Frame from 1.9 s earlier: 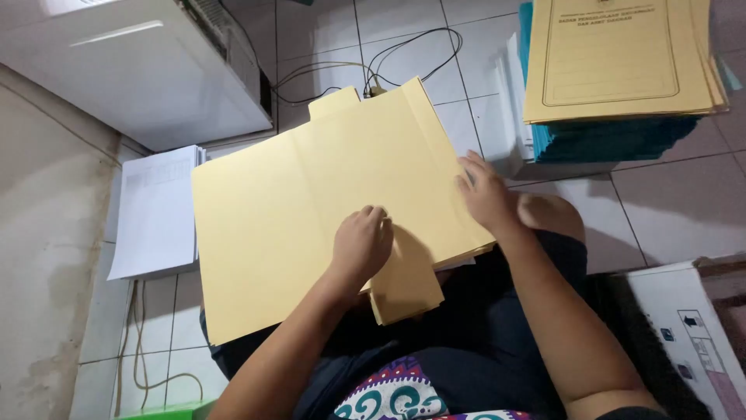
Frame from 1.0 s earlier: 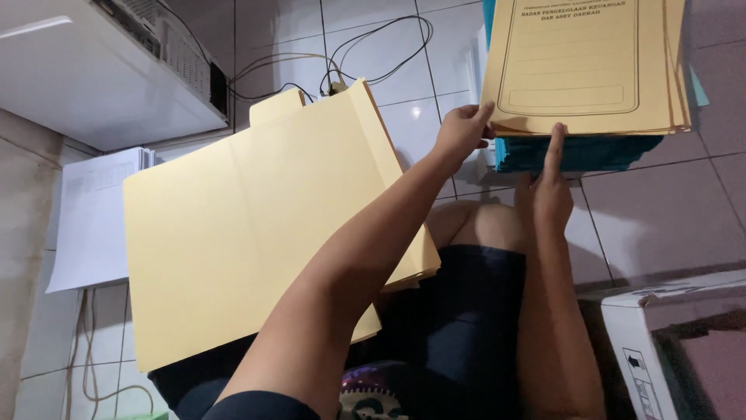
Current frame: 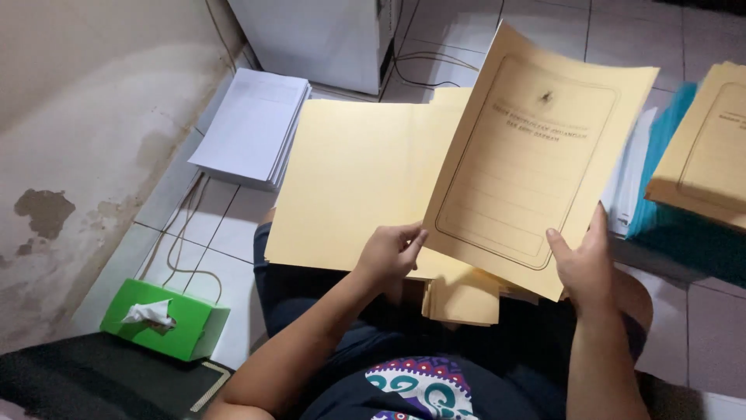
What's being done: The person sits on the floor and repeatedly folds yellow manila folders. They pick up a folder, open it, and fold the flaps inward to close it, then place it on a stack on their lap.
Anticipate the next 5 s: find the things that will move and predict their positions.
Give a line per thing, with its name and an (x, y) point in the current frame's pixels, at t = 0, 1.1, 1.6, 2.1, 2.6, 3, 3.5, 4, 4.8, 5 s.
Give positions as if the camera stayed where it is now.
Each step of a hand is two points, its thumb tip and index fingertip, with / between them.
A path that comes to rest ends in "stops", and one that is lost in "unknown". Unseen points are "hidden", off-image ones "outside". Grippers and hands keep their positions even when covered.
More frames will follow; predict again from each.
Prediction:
yellow manila folder: (530, 163) (472, 195) (467, 192) (459, 198) (419, 196) stops
left hand: (427, 235)/(418, 252) (411, 237)/(409, 194) (404, 220)/(411, 195) (379, 197)/(391, 172) (442, 174)/(452, 142) (430, 166)/(425, 142) (435, 169)/(427, 143) (449, 178)/(435, 145) stops
right hand: (551, 228)/(586, 194) (538, 231)/(560, 210) (546, 199)/(531, 193) (401, 239)/(409, 204) (391, 237)/(400, 206) (422, 215)/(441, 192) (510, 210)/(534, 189) (510, 125)/(522, 109) (440, 312)/(446, 237) (445, 300)/(451, 237)

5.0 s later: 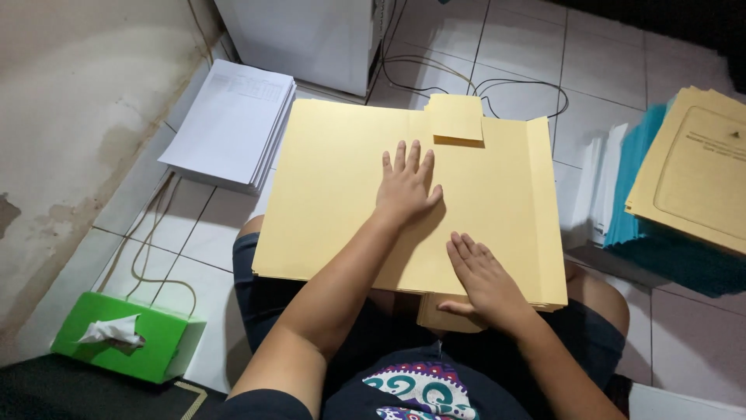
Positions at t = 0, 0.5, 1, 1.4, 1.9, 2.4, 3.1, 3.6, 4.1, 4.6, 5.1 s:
yellow manila folder: (414, 201) (412, 209) (418, 220) (416, 215) (404, 205) (395, 203) (388, 224) (398, 203) (398, 199) (384, 210) (352, 198)
left hand: (441, 189)/(431, 154) (425, 177)/(418, 150) (426, 172)/(418, 146) (423, 171)/(414, 144) (441, 196)/(436, 167) (432, 174)/(419, 145) (445, 147)/(423, 116) (445, 153)/(430, 123) (397, 238)/(387, 201) (477, 173)/(457, 132) (620, 210)/(617, 199)
right hand: (439, 310)/(446, 247) (442, 177)/(452, 148) (432, 123)/(445, 110) (462, 129)/(487, 112) (497, 225)/(522, 202) (496, 225)/(522, 202) (497, 157)/(524, 136) (459, 306)/(475, 240) (487, 281)/(513, 230) (486, 267)/(521, 220) (671, 266)/(737, 245)

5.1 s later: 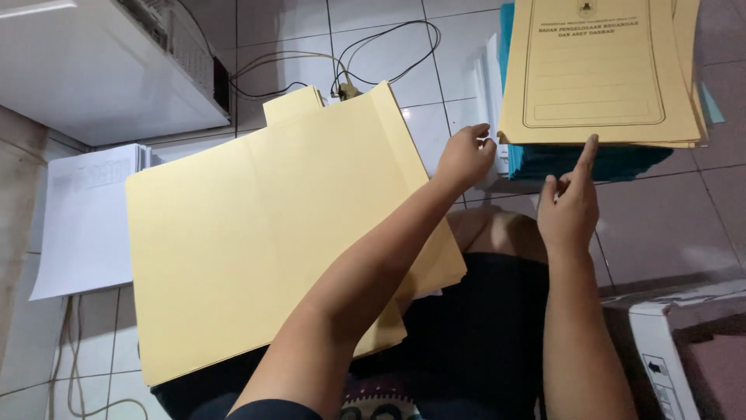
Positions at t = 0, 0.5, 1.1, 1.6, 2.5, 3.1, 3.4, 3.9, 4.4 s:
yellow manila folder: (592, 64) (589, 70) (554, 63) (330, 156) (341, 199) (329, 203) (318, 197) (274, 231) (288, 229)
left hand: (491, 141)/(488, 127) (509, 112)/(502, 113) (457, 122)/(468, 114) (225, 230)/(226, 213) (269, 277)/(253, 226) (273, 270)/(258, 223) (270, 256)/(266, 221) outside (271, 190)/(256, 165)
right hand: (553, 180)/(597, 138) (546, 174)/(583, 137) (578, 174)/(632, 147) (404, 204)/(405, 171) (419, 241)/(424, 209) (410, 211)/(376, 206) (264, 253)/(262, 227) (265, 286)/(262, 248) (290, 260)/(293, 225)

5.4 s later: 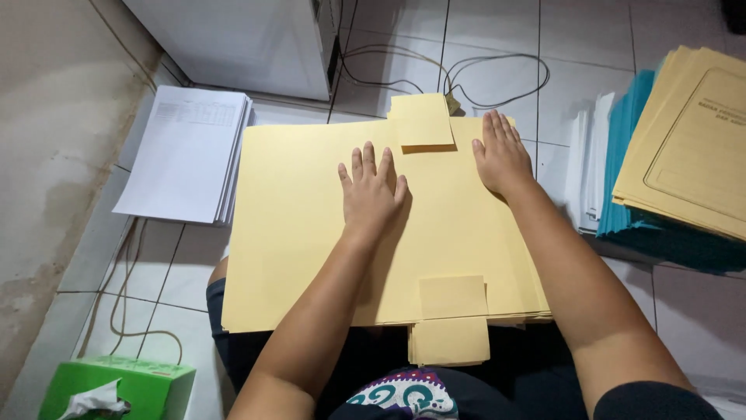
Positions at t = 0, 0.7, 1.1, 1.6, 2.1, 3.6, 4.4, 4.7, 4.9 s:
yellow manila folder: (385, 222) (384, 207) (387, 223) (389, 215) (395, 204) (394, 215) (365, 223) (361, 227) (365, 217)
left hand: (403, 180)/(388, 152) (412, 184)/(393, 155) (410, 182)/(393, 155) (407, 181)/(391, 155) (408, 187)/(393, 158) (391, 179)/(377, 150) (396, 136)/(379, 110) (435, 212)/(425, 181) (474, 261)/(468, 223)
right hand: (474, 141)/(487, 118) (495, 249)/(505, 214) (473, 136)/(482, 113) (468, 289)/(471, 221) (435, 345)/(433, 262) (482, 219)/(507, 190) (490, 228)/(516, 199) (492, 230)/(517, 201) (505, 231)/(519, 203)

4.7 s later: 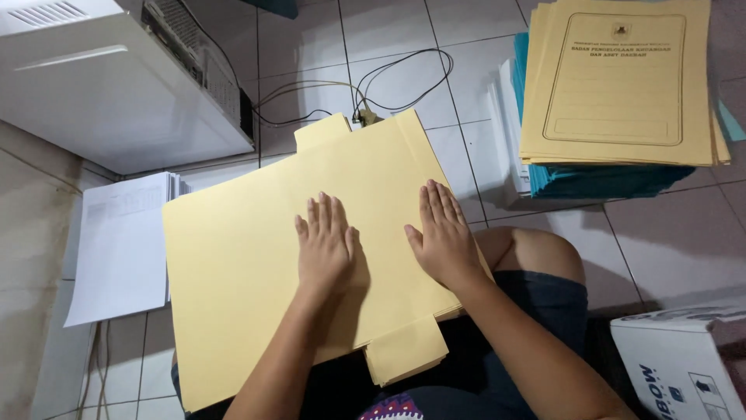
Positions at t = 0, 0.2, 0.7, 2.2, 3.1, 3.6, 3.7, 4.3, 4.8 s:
yellow manila folder: (321, 257) (321, 246) (276, 253) (276, 253) (276, 253) (276, 253) (276, 253) (276, 253) hidden
yellow manila folder: (615, 82) (615, 82) (604, 86) (393, 179) (398, 202) (397, 204) (395, 205) (362, 230) (342, 233)
left hand: (350, 228)/(335, 201) (401, 262)/(387, 227) (518, 160)/(513, 133) (281, 274)/(281, 259) (316, 299)/(298, 253) (318, 300)/(300, 256) (319, 301)/(301, 255) (246, 274)/(242, 241) (291, 231)/(281, 202)
right hand: (407, 227)/(423, 192) (422, 224)/(428, 192) (571, 195)/(604, 153) (436, 253)/(434, 219) (436, 257)/(444, 215) (440, 255)/(439, 220) (424, 248)/(424, 225) (298, 317)/(297, 275) (311, 316)/(306, 276)

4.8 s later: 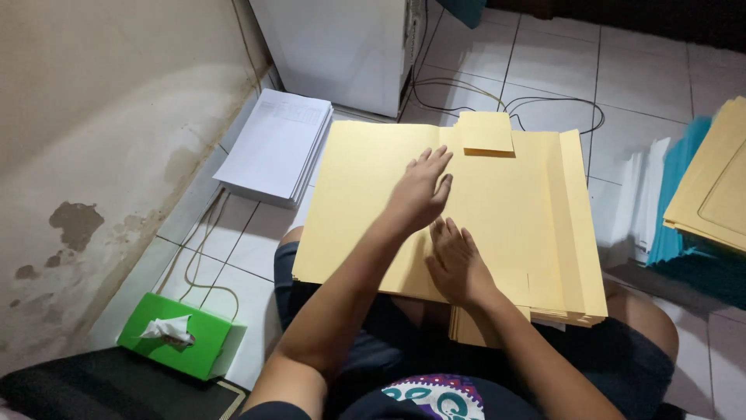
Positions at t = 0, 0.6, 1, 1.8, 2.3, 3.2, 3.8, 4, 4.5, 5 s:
left hand: (451, 181)/(453, 155) (457, 190)/(453, 165) (466, 196)/(456, 165) (473, 187)/(455, 156) (471, 184)/(452, 153) (472, 199)/(455, 163) (452, 191)/(445, 165) (450, 191)/(444, 165) (449, 188)/(442, 163) (466, 222)/(458, 193)
right hand: (426, 258)/(431, 226) (534, 244)/(560, 225) (531, 201)/(546, 180) (539, 236)/(550, 208) (525, 155)/(538, 132) (474, 327)/(485, 253) (446, 175)/(472, 165) (449, 150)/(472, 132) (466, 144)/(488, 125) (518, 200)/(556, 183)

